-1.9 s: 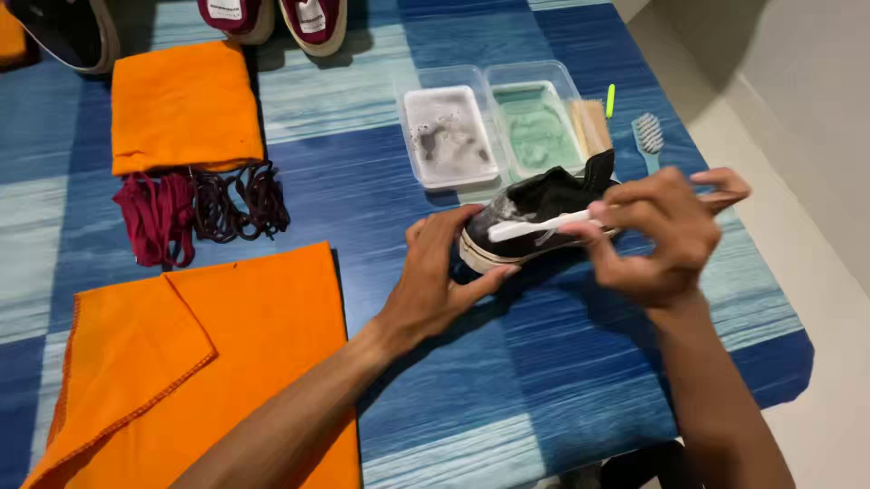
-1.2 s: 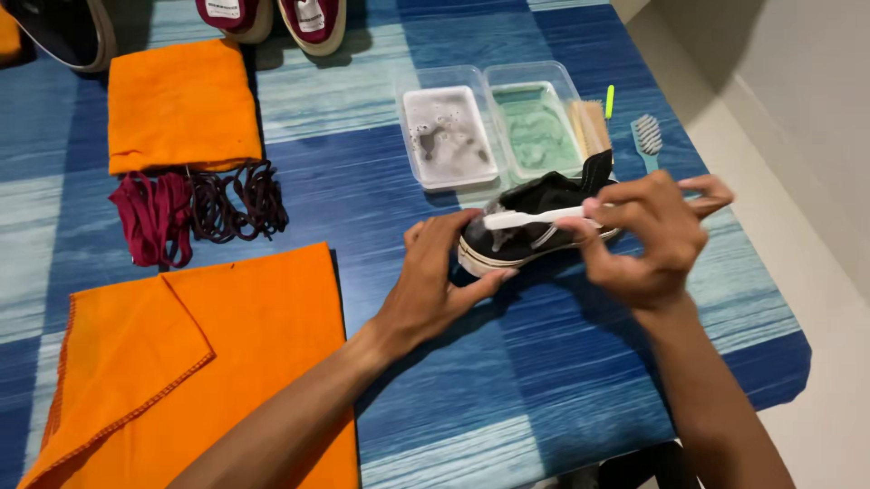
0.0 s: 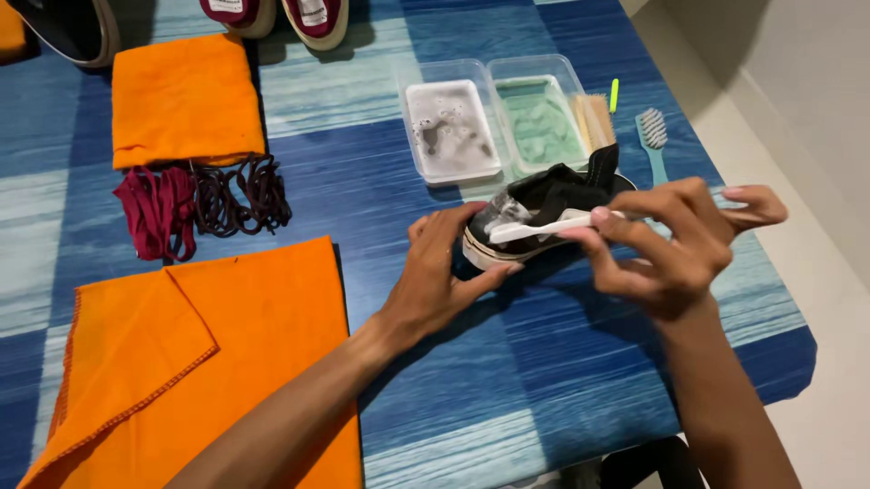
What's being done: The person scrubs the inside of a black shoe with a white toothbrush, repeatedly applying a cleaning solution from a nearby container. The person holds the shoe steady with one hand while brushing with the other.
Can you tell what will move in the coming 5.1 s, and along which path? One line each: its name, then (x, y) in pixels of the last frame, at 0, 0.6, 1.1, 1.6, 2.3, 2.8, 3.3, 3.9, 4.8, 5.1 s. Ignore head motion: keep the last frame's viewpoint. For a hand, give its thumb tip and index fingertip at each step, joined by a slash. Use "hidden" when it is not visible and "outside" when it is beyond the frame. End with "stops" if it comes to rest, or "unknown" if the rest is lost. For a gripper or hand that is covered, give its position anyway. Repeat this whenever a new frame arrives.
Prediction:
white toothbrush: (582, 221) (553, 240) (529, 248) (532, 244) (525, 255) (547, 248) (567, 230) (574, 220) (552, 226) (534, 240)
left hand: (512, 271)/(484, 207) (512, 274)/(485, 208) (506, 273)/(486, 212) (510, 271)/(484, 206) (505, 273)/(481, 211) (503, 270)/(479, 210) (492, 261)/(472, 208) stops
right hand: (560, 219)/(593, 224) (545, 240)/(565, 246) (510, 242)/(546, 257) (527, 243)/(546, 245) (536, 259)/(542, 269) (550, 246)/(570, 252) (575, 232)/(571, 238) (588, 210)/(578, 220) (573, 219)/(551, 222) (603, 230)/(545, 233)

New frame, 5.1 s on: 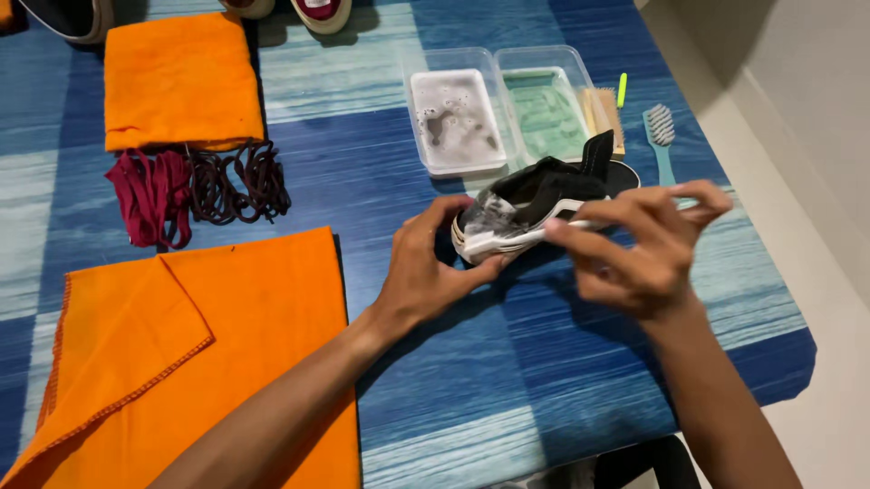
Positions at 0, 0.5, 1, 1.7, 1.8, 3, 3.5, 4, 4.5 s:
white toothbrush: (542, 235) (567, 226) (539, 241) (572, 219) (547, 237) (562, 235) (581, 231) (558, 242) (587, 225)
right hand: (613, 227)/(553, 229) (608, 207)/(573, 216) (589, 239)/(552, 238) (610, 215)/(573, 219) (606, 227)/(563, 224) (595, 227)/(564, 233) (617, 210)/(587, 223) (598, 220)/(574, 229) (633, 201)/(595, 213)

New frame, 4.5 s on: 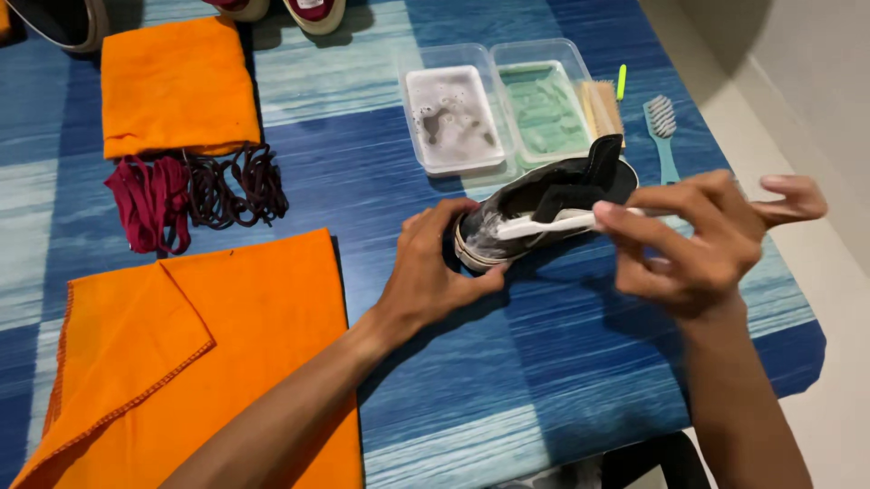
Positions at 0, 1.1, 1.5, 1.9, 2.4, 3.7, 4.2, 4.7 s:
white toothbrush: (585, 221) (530, 255) (542, 252) (562, 242) (549, 249) (531, 253) (545, 244) (539, 244)
right hand: (631, 195)/(592, 208) (577, 245)/(550, 240) (562, 248)/(559, 243) (598, 252)/(568, 239) (602, 251)/(568, 237) (562, 249)/(547, 240) (561, 238)/(562, 230) (562, 251)/(539, 242)

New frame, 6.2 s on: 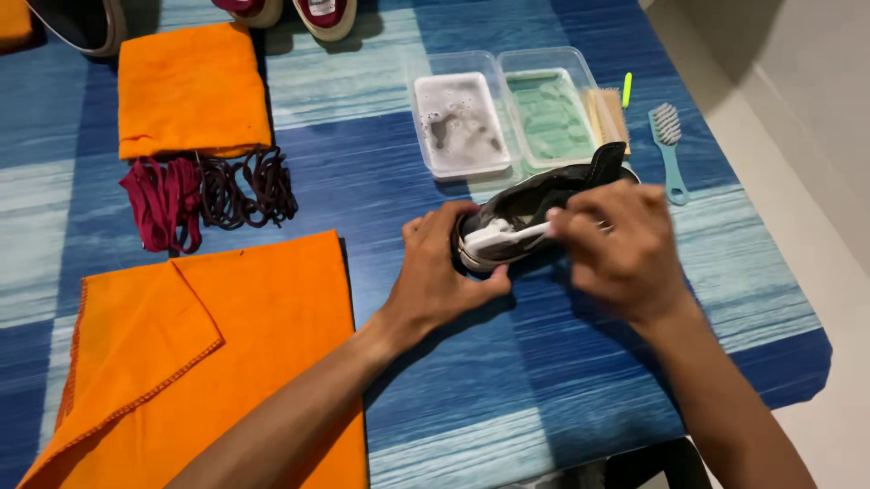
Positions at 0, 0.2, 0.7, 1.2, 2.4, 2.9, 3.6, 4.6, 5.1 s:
white toothbrush: (541, 228) (556, 225) (588, 200) (558, 227) (551, 231) (569, 224) (547, 236) (538, 245) (560, 231)
left hand: (508, 273)/(481, 213) (507, 274)/(483, 214) (504, 274)/(479, 213) (500, 274)/(484, 202) (500, 275)/(497, 213) (499, 282)/(490, 209) (490, 226)/(492, 211) stops
right hand: (563, 219)/(553, 225) (579, 207)/(582, 229) (597, 196)/(604, 201) (533, 236)/(569, 223) (533, 237)/(565, 226) (543, 225)/(576, 224) (527, 235)/(560, 235) (517, 248)/(547, 246) (537, 232)/(571, 231)

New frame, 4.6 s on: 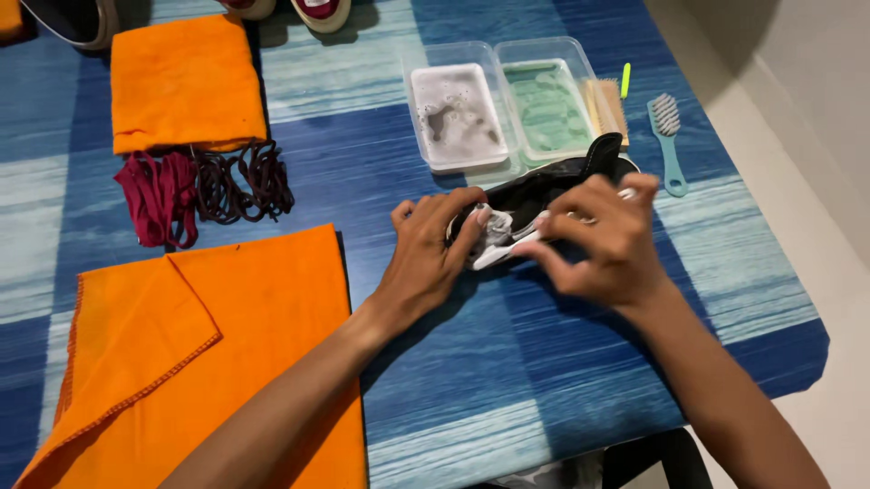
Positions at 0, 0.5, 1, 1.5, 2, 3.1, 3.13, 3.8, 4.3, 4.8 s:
white toothbrush: (536, 236) (558, 222) (554, 225) (543, 233) (557, 217) (536, 233) (527, 239) (519, 243) (530, 229) (530, 240)
right hand: (515, 239)/(545, 238) (535, 223)/(569, 222) (525, 236)/(563, 232) (526, 229)/(562, 231) (530, 226)/(564, 224) (515, 226)/(553, 230) (510, 229)/(547, 233) (499, 238)/(530, 242) (508, 229)/(535, 238) (506, 239)/(547, 237)

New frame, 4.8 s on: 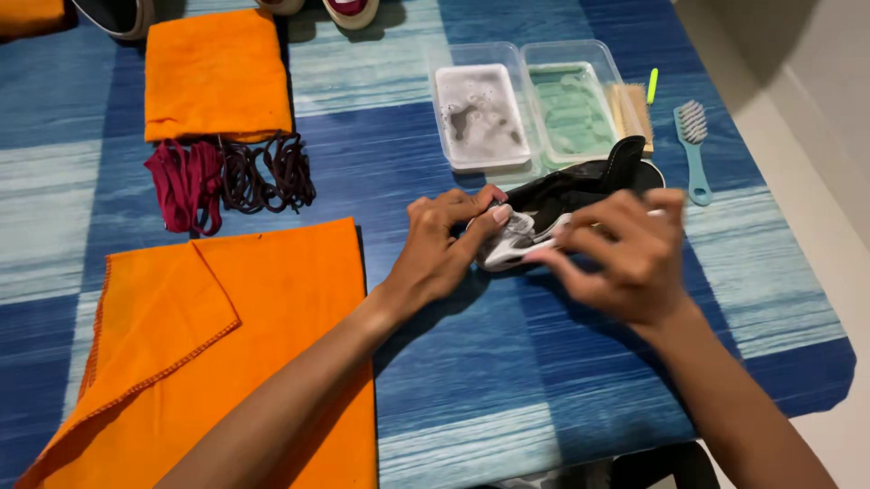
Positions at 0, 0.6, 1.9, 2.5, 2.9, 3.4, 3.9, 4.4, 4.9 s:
white toothbrush: (551, 243) (586, 223) (583, 231) (577, 231) (568, 237) (566, 239) (580, 226) (546, 242) (556, 239)
right hand: (526, 241)/(568, 241) (553, 228)/(601, 227) (559, 234)/(596, 225) (554, 232)/(591, 229) (548, 235)/(579, 240) (549, 231)/(580, 237) (557, 227)/(582, 233) (533, 240)/(556, 247) (537, 231)/(567, 235)

